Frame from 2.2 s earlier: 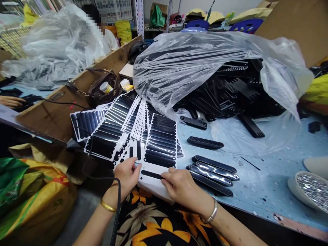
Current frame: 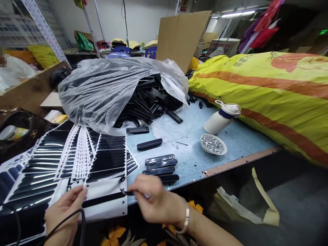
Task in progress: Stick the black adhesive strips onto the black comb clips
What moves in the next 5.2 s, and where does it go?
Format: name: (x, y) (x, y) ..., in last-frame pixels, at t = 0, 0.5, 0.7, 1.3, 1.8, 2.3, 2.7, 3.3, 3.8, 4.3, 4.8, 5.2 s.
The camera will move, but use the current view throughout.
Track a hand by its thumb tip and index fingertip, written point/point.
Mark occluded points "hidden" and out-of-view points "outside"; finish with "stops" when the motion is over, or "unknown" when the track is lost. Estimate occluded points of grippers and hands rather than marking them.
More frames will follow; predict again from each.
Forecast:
black adhesive strip: (123, 187) (187, 144) (161, 152) (155, 151) (153, 149) (155, 153) (155, 136) (153, 151) stops
black mesh comb clip: (150, 144) (150, 144) (150, 144) (150, 144) (150, 144) (150, 144) (149, 145) (154, 153) stops
right hand: (138, 190)/(128, 195) (206, 145)/(202, 143) (185, 146)/(177, 147) (162, 147)/(164, 155) (161, 153)/(161, 156) (163, 154)/(164, 156) (162, 138)/(160, 138) (161, 149)/(161, 151) (160, 150)/(161, 153) (160, 150)/(163, 154) stops

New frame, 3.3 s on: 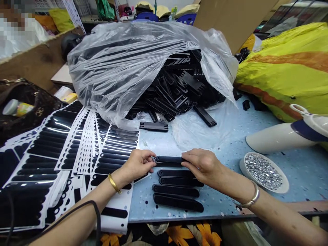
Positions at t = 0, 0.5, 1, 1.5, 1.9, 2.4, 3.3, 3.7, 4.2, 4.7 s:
right hand: (182, 162)/(180, 163) (180, 161)/(179, 165) (180, 161)/(182, 167) (180, 161)/(182, 168) (181, 161)/(184, 168) (181, 162)/(184, 169) (183, 163)/(182, 167) (182, 163)/(181, 167) (181, 163)/(182, 168) (181, 163)/(183, 169)

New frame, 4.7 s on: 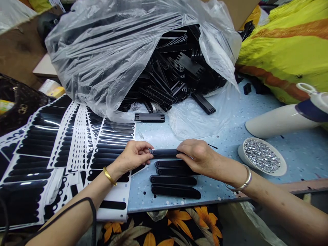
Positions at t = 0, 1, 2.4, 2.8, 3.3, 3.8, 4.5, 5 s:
black adhesive strip: (166, 152) (166, 153) (167, 153) (167, 153) (167, 153) (172, 153) (171, 153) (173, 150)
left hand: (154, 157)/(155, 152) (156, 151)/(154, 153) stops
right hand: (178, 153)/(181, 159) (178, 152)/(183, 160) (179, 155)/(175, 157) (181, 156)/(175, 158) (183, 156)/(174, 153) (197, 154)/(191, 151) (186, 149)/(186, 157) (192, 144)/(187, 152)

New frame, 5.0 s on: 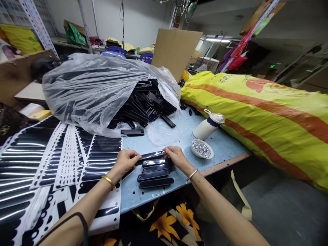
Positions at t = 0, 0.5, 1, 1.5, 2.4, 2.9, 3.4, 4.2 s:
black adhesive strip: (152, 154) (149, 157) (155, 160) hidden hidden hidden hidden hidden
bunch of glossy black comb clips: (155, 174) (155, 174) (156, 177) (148, 162) (151, 160) (152, 161) (147, 164) (156, 173)
left hand: (141, 155)/(140, 159) (141, 156)/(142, 160) (145, 160)/(144, 159) (153, 191)/(146, 184) (152, 161)/(140, 153) (150, 160)/(146, 157) (152, 163)/(143, 157) (155, 168)/(147, 162)
right hand: (164, 147)/(162, 155) (150, 151)/(159, 156) (165, 159)/(166, 155) (148, 171)/(151, 151) (153, 156)/(154, 153) (155, 157)/(154, 148) (148, 163)/(149, 151) (160, 181)/(160, 156)

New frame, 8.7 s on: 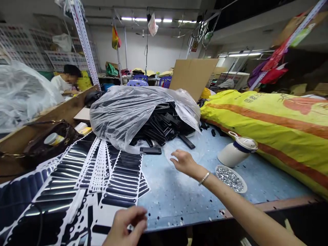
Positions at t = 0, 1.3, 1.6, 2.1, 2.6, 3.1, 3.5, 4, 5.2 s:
flat black toothed comb clip: (151, 150) (163, 179) (162, 181) (162, 181) (162, 181) (162, 182) (160, 184) (162, 186) (173, 190)
black mesh comb clip: hidden (169, 168) (169, 169) (167, 175) (165, 177) (164, 174) (164, 173) (164, 173) (171, 185)
black mesh comb clip: hidden (176, 168) (175, 168) (175, 171) (170, 172) (167, 171) (167, 170) (167, 170) (172, 179)
right hand: (172, 158)/(172, 158) (176, 173)/(176, 164) (180, 175)/(179, 176) (187, 182)/(184, 177) (181, 176)/(182, 183) (173, 182)/(174, 178) (177, 182)/(182, 183) (172, 195)/(170, 191) (180, 197)/(178, 177)

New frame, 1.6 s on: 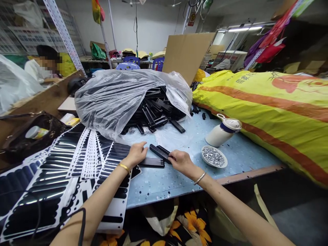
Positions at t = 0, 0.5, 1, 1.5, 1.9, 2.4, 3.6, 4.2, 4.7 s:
white sheet of black adhesive strips: (112, 183) (112, 183) (112, 183) (112, 183) (112, 183) (112, 183) (112, 183) (120, 182) (88, 175)
flat black toothed comb clip: (152, 163) (152, 163) (152, 163) (151, 165) (150, 166) (152, 168) (162, 170) hidden hidden
black mesh comb clip: (159, 153) (158, 158) (156, 160) (154, 157) (155, 157) (155, 157) (161, 166) stops
black mesh comb clip: (165, 151) (166, 154) (160, 155) (157, 154) (157, 154) (157, 154) (162, 161) stops
thin black stick: hidden (183, 153) (183, 153) (183, 153) (183, 153) (183, 153) (183, 153) (189, 159) (188, 160)
left hand: (147, 149)/(148, 145) (149, 153)/(149, 151) (144, 154)/(149, 148) (142, 158)/(145, 152) (137, 166)/(141, 158) (137, 167)/(140, 165) (147, 169)/(154, 158) (135, 178)/(133, 160) (95, 149)/(88, 142)
right hand: (169, 157)/(169, 158) (176, 163)/(173, 159) (170, 157)/(171, 164) (163, 164)/(164, 160) (167, 163)/(171, 163) (161, 175)/(160, 172) (169, 175)/(168, 159) (189, 162)/(190, 166) (191, 161)/(189, 159)

